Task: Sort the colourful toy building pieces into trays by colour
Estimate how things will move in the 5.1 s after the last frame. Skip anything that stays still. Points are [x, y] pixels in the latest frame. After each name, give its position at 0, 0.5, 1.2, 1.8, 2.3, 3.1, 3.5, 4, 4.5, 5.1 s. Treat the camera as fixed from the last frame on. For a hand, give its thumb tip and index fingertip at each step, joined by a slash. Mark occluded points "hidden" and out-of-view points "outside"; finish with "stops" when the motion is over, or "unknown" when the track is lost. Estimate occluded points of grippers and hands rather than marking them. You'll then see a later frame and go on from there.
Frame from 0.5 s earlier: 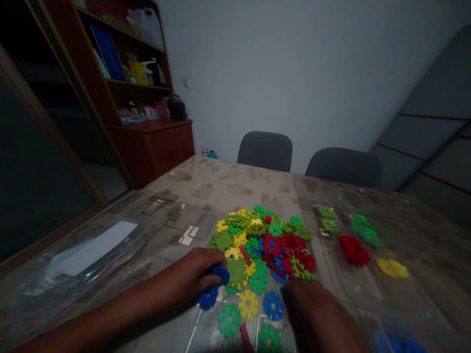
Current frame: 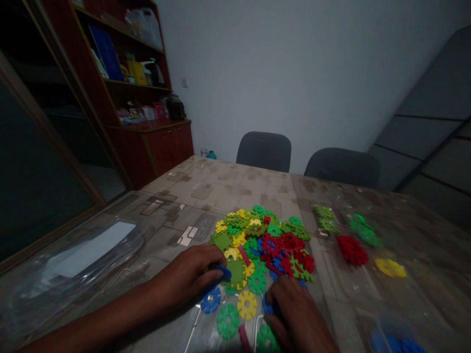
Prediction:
stack of blue flower discs: [222, 274] [205, 310] [208, 308] [219, 296] [221, 294] [229, 289] [243, 322] [412, 292] hidden hidden
stack of blue flower discs: [268, 305] [272, 305] [293, 291] [287, 289] [285, 298] [284, 292] [257, 323] [412, 292] hidden hidden
left hand: [221, 273]/[222, 278] [199, 312]/[211, 293] [196, 320]/[208, 301] [214, 298]/[218, 297] [217, 294]/[223, 294] [221, 292]/[219, 291] [231, 335]/[231, 317] [225, 269]/[230, 235] [228, 264]/[235, 241] [229, 280]/[240, 254]
right hand: [278, 313]/[268, 304] [282, 311]/[274, 300] [301, 294]/[292, 291] [300, 306]/[284, 277] [302, 311]/[287, 289] [289, 300]/[285, 298] [250, 339]/[250, 327] [410, 296]/[394, 275] [388, 311]/[367, 287] [266, 247]/[258, 241]

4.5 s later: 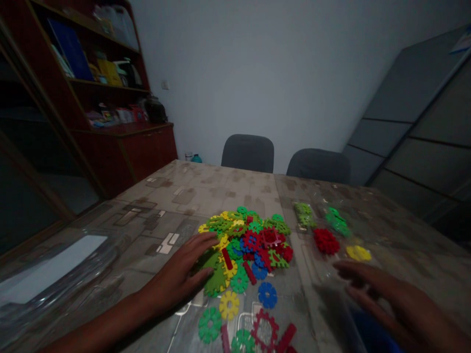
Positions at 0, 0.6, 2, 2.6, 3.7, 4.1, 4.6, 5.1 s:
bunch of red toy pieces: hidden hidden hidden hidden hidden [265, 292] [266, 282] [234, 260]
pile of mixed colourful toy pieces: [244, 251] [239, 254] [237, 274] [237, 278] [236, 281] [237, 278] stops
left hand: [210, 268]/[218, 244] [211, 283]/[222, 256] [233, 257]/[240, 242] [232, 277]/[243, 243] [219, 267]/[231, 265] [218, 262]/[229, 264] [216, 257]/[225, 258] [208, 244]/[217, 243]
right hand: [352, 292]/[337, 273] [248, 247]/[242, 241] [264, 268]/[263, 245] [275, 321]/[262, 292] unknown

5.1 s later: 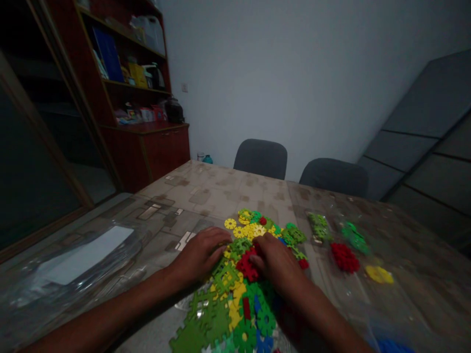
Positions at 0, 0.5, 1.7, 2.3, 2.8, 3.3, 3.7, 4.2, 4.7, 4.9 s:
bunch of red toy pieces: [249, 265] [263, 295] [354, 269] [349, 279] [348, 284] stops
pile of mixed colourful toy pieces: [247, 279] [247, 279] [247, 279] [247, 279] [247, 279] [249, 275] [251, 266] stops
left hand: [225, 246]/[233, 246] [226, 250]/[235, 249] [225, 249]/[233, 250] [225, 249]/[233, 250] [227, 273]/[236, 246] [220, 285]/[242, 271] [231, 266]/[231, 274] [229, 300]/[235, 274] [225, 295]/[224, 286] [229, 277]/[226, 276]
right hand: [254, 257]/[252, 250] [271, 290]/[259, 278] [349, 254]/[350, 256] [355, 268]/[354, 269] [306, 327]/[286, 313] [259, 313]/[248, 305] [240, 314]/[232, 280] [246, 296]/[238, 294] [248, 301]/[240, 294] [251, 293]/[242, 286]

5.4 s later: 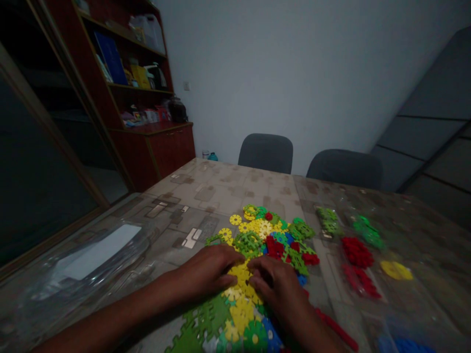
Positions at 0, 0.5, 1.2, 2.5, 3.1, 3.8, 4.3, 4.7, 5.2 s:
bunch of yellow flower discs: [242, 276] [243, 280] [254, 277] [236, 287] [241, 277] [246, 278] [260, 272] [424, 241] [404, 279]
left hand: [232, 281]/[241, 273] [232, 301]/[239, 273] [219, 275]/[229, 272] [203, 275]/[212, 276] [231, 288]/[228, 272] [230, 279]/[230, 275] [239, 274]/[232, 266] [235, 263]/[233, 265] [211, 278]/[220, 261]
right hand: [256, 280]/[246, 272] [255, 298]/[246, 269] [255, 276]/[248, 269] [246, 293]/[248, 293] [247, 282]/[247, 277] [253, 287]/[249, 281] [269, 280]/[258, 252] [422, 235]/[417, 235] [425, 261]/[407, 257]

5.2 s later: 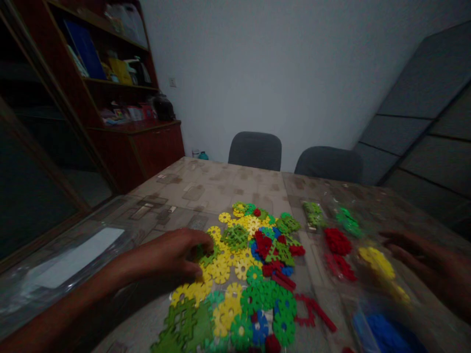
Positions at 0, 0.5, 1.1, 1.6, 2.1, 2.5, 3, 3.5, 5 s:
pile of mixed colourful toy pieces: [243, 275] [238, 274] [241, 269] [242, 264] [244, 260] [244, 259] stops
left hand: [199, 275]/[209, 258] [179, 294]/[209, 253] [191, 264]/[201, 254] [185, 287]/[194, 270] unknown
right hand: [392, 245]/[378, 242] [227, 326]/[217, 316] [179, 323]/[178, 305] [278, 310]/[260, 280] [251, 294]/[238, 275] [245, 289]/[240, 269] [251, 277]/[245, 274] [251, 291]/[249, 282] [246, 292]/[241, 287]

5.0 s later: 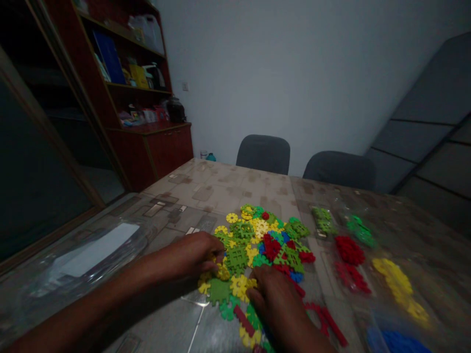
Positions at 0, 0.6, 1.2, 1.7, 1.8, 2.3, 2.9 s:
left hand: [211, 269]/[212, 271] [210, 281]/[214, 279] [216, 276]/[216, 275] [224, 274]/[220, 275] [227, 276]/[224, 276] [230, 273]/[232, 271] [237, 272]/[248, 245]
right hand: [254, 295]/[248, 291] [245, 300]/[242, 283] [251, 299]/[247, 288] [250, 289]/[249, 282] [249, 282]/[247, 279] [248, 288]/[242, 282] [247, 284]/[241, 276]

